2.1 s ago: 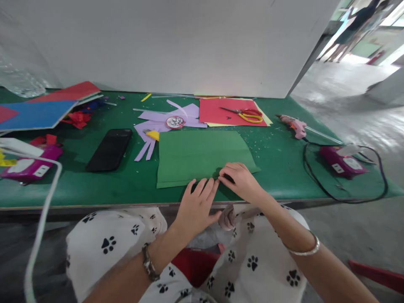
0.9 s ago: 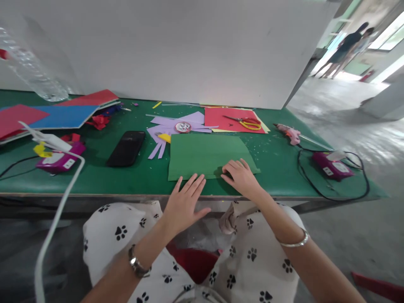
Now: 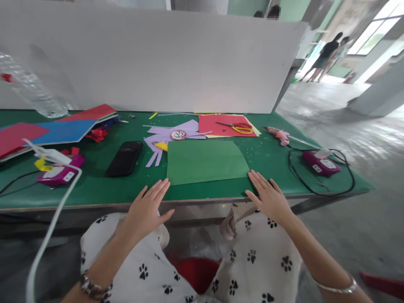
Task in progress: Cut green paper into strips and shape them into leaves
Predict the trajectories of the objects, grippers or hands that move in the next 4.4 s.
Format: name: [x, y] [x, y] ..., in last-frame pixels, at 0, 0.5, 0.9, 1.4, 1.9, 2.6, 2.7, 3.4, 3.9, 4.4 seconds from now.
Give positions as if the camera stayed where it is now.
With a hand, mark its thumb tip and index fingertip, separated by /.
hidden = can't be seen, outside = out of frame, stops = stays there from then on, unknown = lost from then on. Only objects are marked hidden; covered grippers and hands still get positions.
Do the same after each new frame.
green paper sheet: [206, 162] [203, 160] [199, 154] [210, 166] [210, 164] [203, 175] [203, 175] [195, 172] [201, 180] [219, 157]
left hand: [170, 207]/[170, 185] [201, 179]/[202, 175] [213, 165]/[209, 168] [177, 152]/[168, 156] [200, 160]/[197, 155] [200, 160]/[189, 162] [193, 160]/[184, 161] [188, 158]/[179, 157] [192, 166]/[184, 165] [128, 153]/[127, 160]
right hand: [245, 191]/[245, 175] [224, 175]/[220, 175] [214, 165]/[219, 171] [236, 156]/[239, 165] [229, 155]/[230, 162] [231, 148]/[229, 157] [238, 144]/[238, 154] [217, 156]/[217, 159] [216, 158]/[219, 164] [252, 134]/[244, 139]

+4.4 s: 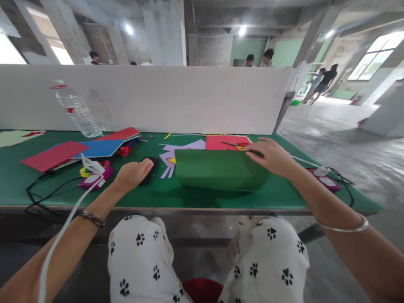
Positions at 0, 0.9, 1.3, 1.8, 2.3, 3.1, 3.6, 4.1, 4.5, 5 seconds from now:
green paper sheet: [221, 170] [241, 205] [220, 198] [202, 194] [198, 196] [193, 191] [196, 201] [199, 205] [201, 199] [195, 200]
left hand: [152, 164]/[150, 170] [206, 149]/[200, 135] [203, 154]/[197, 161] [188, 153]/[188, 158] [187, 154]/[185, 154] [170, 152]/[168, 157] [203, 176]/[198, 183] [202, 178]/[198, 184] [202, 175]/[197, 182] [193, 172]/[188, 178]
right hand: [246, 152]/[241, 156] [235, 157]/[229, 161] [228, 156]/[225, 157] [208, 167]/[216, 172] [209, 172]/[214, 175] [212, 177]/[218, 181] [211, 179]/[211, 184] [213, 180]/[216, 186] [219, 179]/[223, 185] [223, 178]/[229, 182]

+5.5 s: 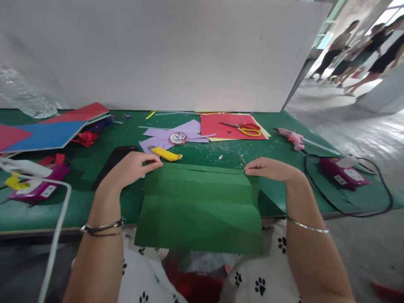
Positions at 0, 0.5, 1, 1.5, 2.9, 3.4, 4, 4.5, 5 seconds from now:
green paper sheet: [201, 208] [205, 211] [194, 231] [192, 234] [190, 228] [193, 211] [201, 211] [207, 122] [203, 177]
left hand: [162, 164]/[159, 169] [177, 160]/[175, 164] [180, 157]/[176, 168] [191, 161]/[190, 171] [195, 160]/[194, 172] [169, 145]/[171, 155] [186, 168]/[188, 151] [183, 114]/[193, 106] [187, 204]/[196, 202]
right hand: [244, 173]/[253, 179] [213, 175]/[228, 177] [195, 167]/[201, 169] [201, 162]/[205, 167] [198, 166]/[204, 173] [204, 174]/[206, 183] [221, 174]/[218, 178] [242, 117]/[229, 114] [228, 200]/[222, 200]

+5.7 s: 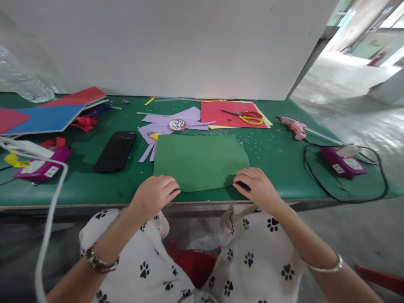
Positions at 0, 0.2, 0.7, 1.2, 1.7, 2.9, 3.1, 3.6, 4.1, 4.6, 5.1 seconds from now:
left hand: [179, 188]/[176, 192] [191, 186]/[189, 189] [177, 184]/[173, 190] [176, 182]/[164, 191] [165, 181]/[159, 188] [188, 208]/[188, 182] [186, 208]/[188, 182] [199, 208]/[191, 179] [221, 204]/[214, 176] [216, 206]/[210, 178] [211, 204]/[209, 177]
right hand: [233, 182]/[233, 186] [212, 192]/[209, 188] [206, 179]/[205, 183] [208, 175]/[210, 179] [207, 176]/[213, 178] [238, 169]/[241, 174] [242, 167]/[245, 171] [242, 166]/[248, 170] [242, 165]/[248, 171] [209, 213]/[206, 181] [233, 193]/[229, 168]

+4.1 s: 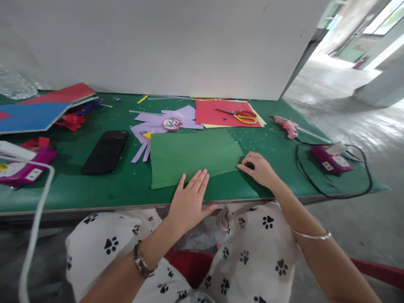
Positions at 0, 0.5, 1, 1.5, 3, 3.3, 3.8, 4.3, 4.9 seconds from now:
green paper sheet: [194, 157] [194, 156] [193, 156] [193, 155] [197, 159] [196, 160] [217, 161] [237, 199] [195, 199]
left hand: [217, 204]/[209, 176] [211, 206]/[205, 178] [207, 204]/[204, 177] [172, 213]/[171, 184] [169, 190]/[169, 194] [196, 211]/[196, 209] [208, 203]/[220, 188] [150, 118]/[157, 100] unknown
right hand: [237, 164]/[243, 171] [204, 214]/[201, 181] [229, 192]/[225, 168] [242, 185]/[240, 163] [208, 176]/[205, 179] [225, 165]/[219, 169] [249, 149]/[242, 148] [276, 134]/[275, 154] [218, 163]/[219, 169]

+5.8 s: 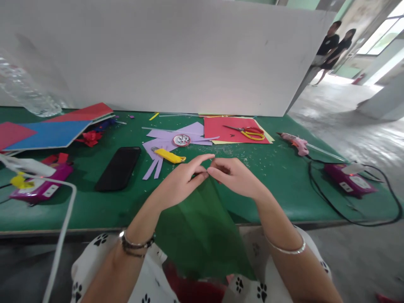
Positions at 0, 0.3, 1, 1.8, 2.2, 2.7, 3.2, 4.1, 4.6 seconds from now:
green paper sheet: [199, 229] [200, 228] [207, 237] [211, 243] [209, 236] [205, 237] [204, 225] [201, 225] [202, 222]
left hand: [208, 173]/[216, 157] [210, 175]/[214, 167] [212, 166]/[210, 179] [213, 168]/[210, 180] [209, 165]/[205, 176] [208, 164]/[203, 176] [205, 163]/[202, 172] [201, 157]/[198, 167] [197, 156]/[197, 163]
right hand: [207, 170]/[217, 180] [212, 174]/[221, 185] [215, 164]/[228, 180] [217, 166]/[229, 184] [216, 162]/[228, 179] [213, 164]/[227, 178] [213, 168]/[231, 180] [211, 165]/[225, 174] [208, 163]/[223, 174]

